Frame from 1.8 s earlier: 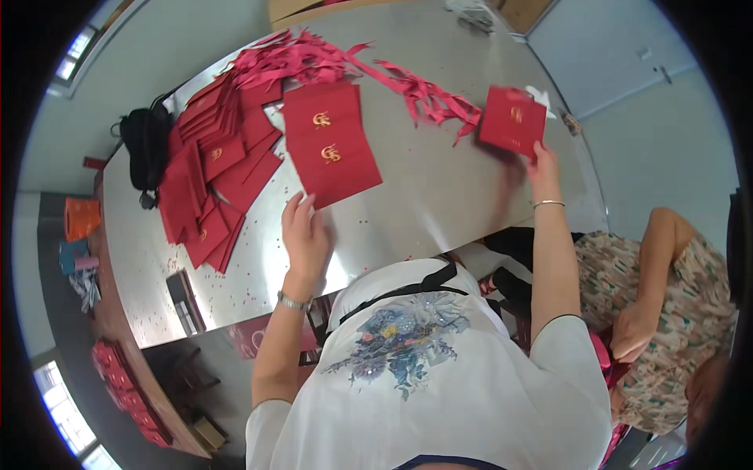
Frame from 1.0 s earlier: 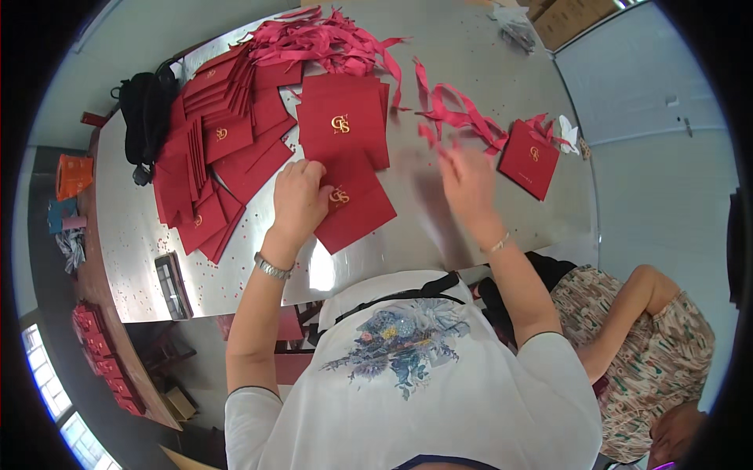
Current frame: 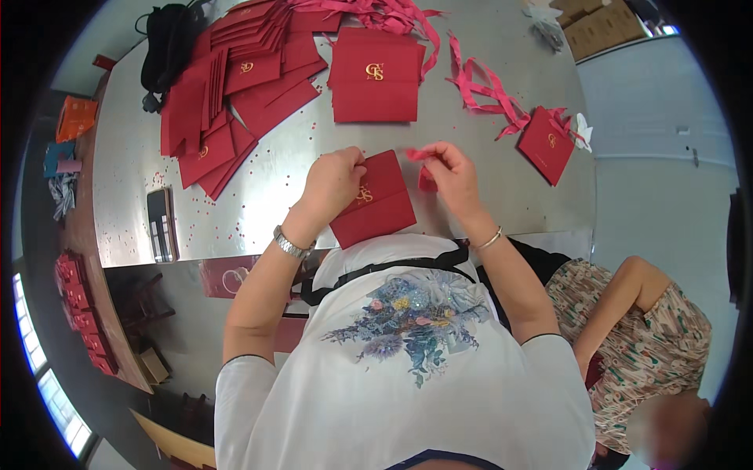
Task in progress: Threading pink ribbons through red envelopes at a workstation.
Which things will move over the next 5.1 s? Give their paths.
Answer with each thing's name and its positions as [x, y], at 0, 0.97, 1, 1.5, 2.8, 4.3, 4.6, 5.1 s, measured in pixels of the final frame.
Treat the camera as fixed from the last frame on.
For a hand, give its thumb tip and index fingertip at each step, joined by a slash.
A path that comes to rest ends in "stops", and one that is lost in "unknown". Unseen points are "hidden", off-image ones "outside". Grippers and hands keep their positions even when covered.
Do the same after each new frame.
red paper gift bag with gold logo: [372, 199] [364, 199] [364, 200] [359, 197] [351, 202] [348, 189] [351, 187] [344, 193]
pink ribbon: [425, 175] [440, 182] [440, 182] [435, 179] [391, 209] [380, 189] [356, 172] [354, 157]
left hand: [361, 169]/[358, 165] [362, 167]/[360, 157] [362, 167]/[360, 156] [357, 167]/[362, 157] [346, 159]/[349, 162] [307, 180]/[307, 175] [311, 183]/[311, 174] [316, 185]/[319, 175]
right hand: [424, 164]/[417, 158] [376, 176]/[380, 169] [376, 175]/[380, 169] [374, 165]/[378, 164] [356, 174]/[360, 153] [431, 240]/[409, 216] [376, 214]/[368, 208] [327, 181]/[331, 181]

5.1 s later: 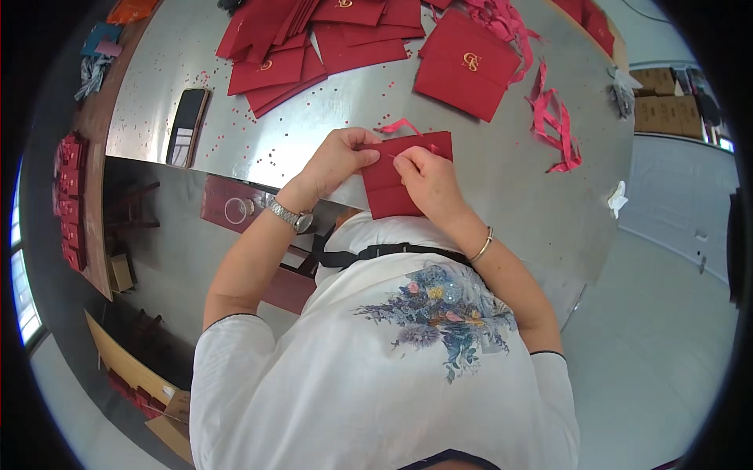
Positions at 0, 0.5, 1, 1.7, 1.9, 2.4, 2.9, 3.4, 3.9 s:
red paper gift bag with gold logo: [402, 177] [405, 176] [399, 176] [400, 173] [400, 173] [403, 173] [412, 161] [424, 145] [428, 144]
pink ribbon: [431, 148] [441, 150] [435, 146] [435, 145] [432, 143] [433, 141] [434, 134] [441, 121] [419, 115]
left hand: [378, 159]/[383, 150] [378, 153]/[382, 147] [364, 156]/[370, 151] [373, 153]/[381, 150] [372, 151]/[383, 149] [375, 150]/[385, 146] [380, 148]/[383, 135] [381, 139]/[379, 130] [381, 138]/[386, 137]
right hand: [397, 159]/[397, 162] [389, 159]/[400, 166] [384, 162]/[396, 168] [388, 156]/[394, 160] [389, 155]/[395, 161] [390, 153]/[393, 158] [390, 146]/[400, 154] [392, 140]/[403, 148] [395, 150]/[400, 158]

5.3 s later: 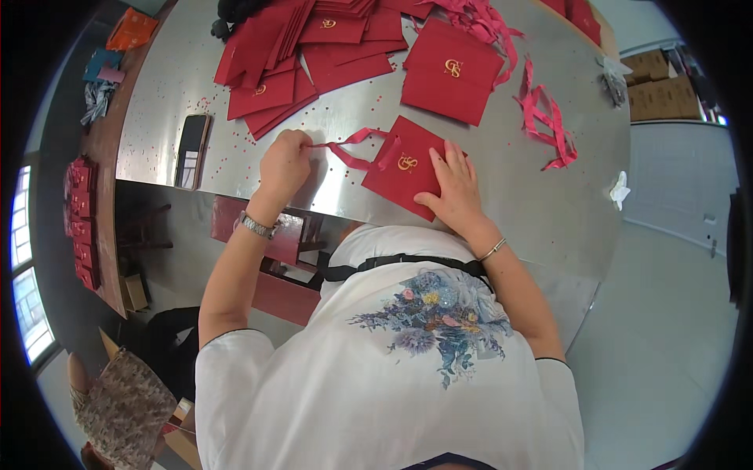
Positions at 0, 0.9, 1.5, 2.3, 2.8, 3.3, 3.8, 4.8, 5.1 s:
red paper gift bag with gold logo: [409, 167] [405, 169] [417, 163] [510, 139] [455, 177] [446, 187] [445, 190] [441, 200] [446, 194]
pink ribbon: [387, 153] [378, 153] [385, 150] [503, 87] [449, 121] [434, 128] [449, 130] [442, 140] [445, 130]
pink ribbon: hidden hidden hidden hidden [528, 90] [513, 172] [541, 191] [534, 200] [536, 195]
left hand: [302, 149]/[304, 141] [336, 121]/[336, 116] [389, 189]/[392, 175] [387, 190]/[399, 178] [442, 148]/[450, 137] [441, 157]/[441, 147] [449, 159]/[450, 150] [456, 166]/[458, 158] [449, 155]/[453, 153]
right hand: [419, 197]/[436, 148] [417, 194]/[430, 148] [441, 167]/[453, 130] [499, 186]/[505, 168] [516, 114]/[524, 110] [524, 191]/[525, 180] [491, 145]/[493, 142] [461, 168]/[467, 171] [462, 170]/[470, 157]

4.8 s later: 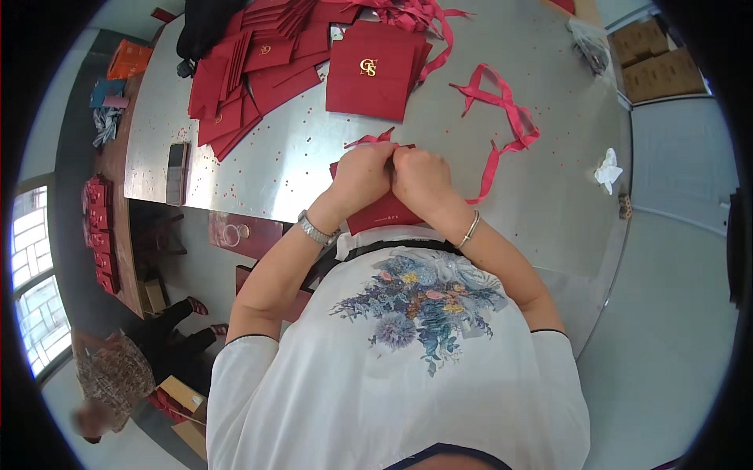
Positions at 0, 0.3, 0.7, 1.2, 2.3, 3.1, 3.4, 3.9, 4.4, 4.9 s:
pink ribbon: [372, 139] [372, 129] [366, 134] [360, 141] [354, 144] [361, 145] [365, 146] stops
pink ribbon: [482, 188] [482, 182] [467, 176] [411, 167] [387, 197] [399, 150] [384, 188] [388, 136] [383, 136] [356, 161]
left hand: [388, 163]/[392, 154] [378, 153]/[387, 150] [359, 133]/[361, 132] [344, 172]/[353, 157] [341, 176]/[346, 167] [350, 179]/[351, 167] [353, 182]/[356, 170] [354, 179]/[354, 172] [357, 167]/[353, 171] [316, 123]/[321, 125]
right hand: [395, 164]/[404, 165] [392, 165]/[401, 151] [396, 172]/[402, 150] [411, 179]/[411, 147] [386, 198]/[381, 190] [362, 178]/[365, 176] [362, 176]/[364, 181] [365, 173]/[370, 173] [361, 181]/[369, 167] [371, 183]/[369, 168]

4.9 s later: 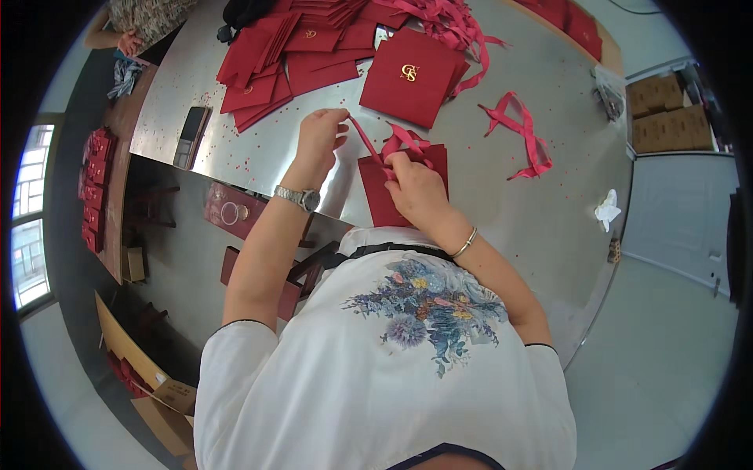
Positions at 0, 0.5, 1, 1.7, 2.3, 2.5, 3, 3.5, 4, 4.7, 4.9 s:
red paper gift bag with gold logo: [402, 186] [407, 184] [407, 184] [405, 183] [415, 180] [434, 175] [588, 127] stops
red paper gift bag with gold logo: [406, 82] [406, 82] [406, 82] [406, 82] [406, 82] [406, 82] [409, 82] [399, 121] [405, 183] [416, 193] [415, 191]
pink ribbon: [379, 159] [409, 167] [406, 162] [414, 136] [409, 158] [428, 151] [608, 136] stops
pink ribbon: [528, 133] [528, 133] [528, 133] [528, 133] [528, 133] [528, 133] [528, 133] [532, 141] [497, 158] [493, 167] [493, 167]
left hand: [348, 115]/[350, 118] [358, 118]/[359, 120] [366, 90]/[360, 81] [403, 115]/[407, 114] [372, 177]/[372, 161] [385, 166]/[385, 151] [408, 68]/[415, 47] [400, 95]/[403, 80] [406, 156]/[409, 149] [423, 168]/[430, 159] [424, 157]/[428, 154]
right hand: [389, 183]/[391, 167] [434, 207]/[439, 186] [432, 212]/[436, 189] [430, 214]/[434, 191] [443, 200]/[457, 172] [469, 194]/[472, 181] [571, 150]/[577, 149] [478, 118]/[481, 115] [426, 157]/[429, 154] [432, 159]/[437, 154] [432, 161]/[437, 151]

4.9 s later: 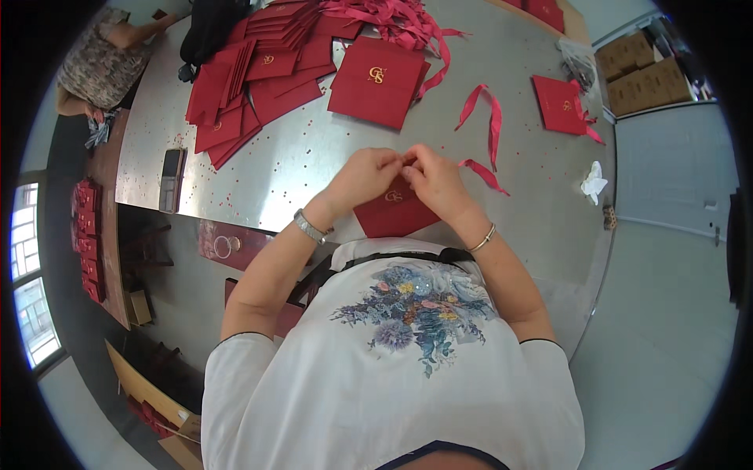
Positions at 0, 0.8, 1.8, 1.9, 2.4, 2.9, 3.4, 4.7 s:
pink ribbon: [468, 163] [424, 178] [444, 204] [443, 202] [430, 203] [425, 176] [424, 178] [419, 172]
left hand: [399, 165]/[402, 160] [371, 170]/[373, 157] [367, 176]/[365, 175] [367, 177]/[365, 175] [367, 182]/[371, 178] [369, 184]/[372, 181] [369, 186]/[372, 183] [366, 188]/[363, 186]
right hand: [407, 167]/[411, 156] [416, 185]/[422, 162] [476, 254]/[467, 242] [474, 253]/[465, 242] [445, 223]/[440, 219] [390, 183]/[395, 187] [387, 188]/[397, 189] [375, 191]/[386, 194]

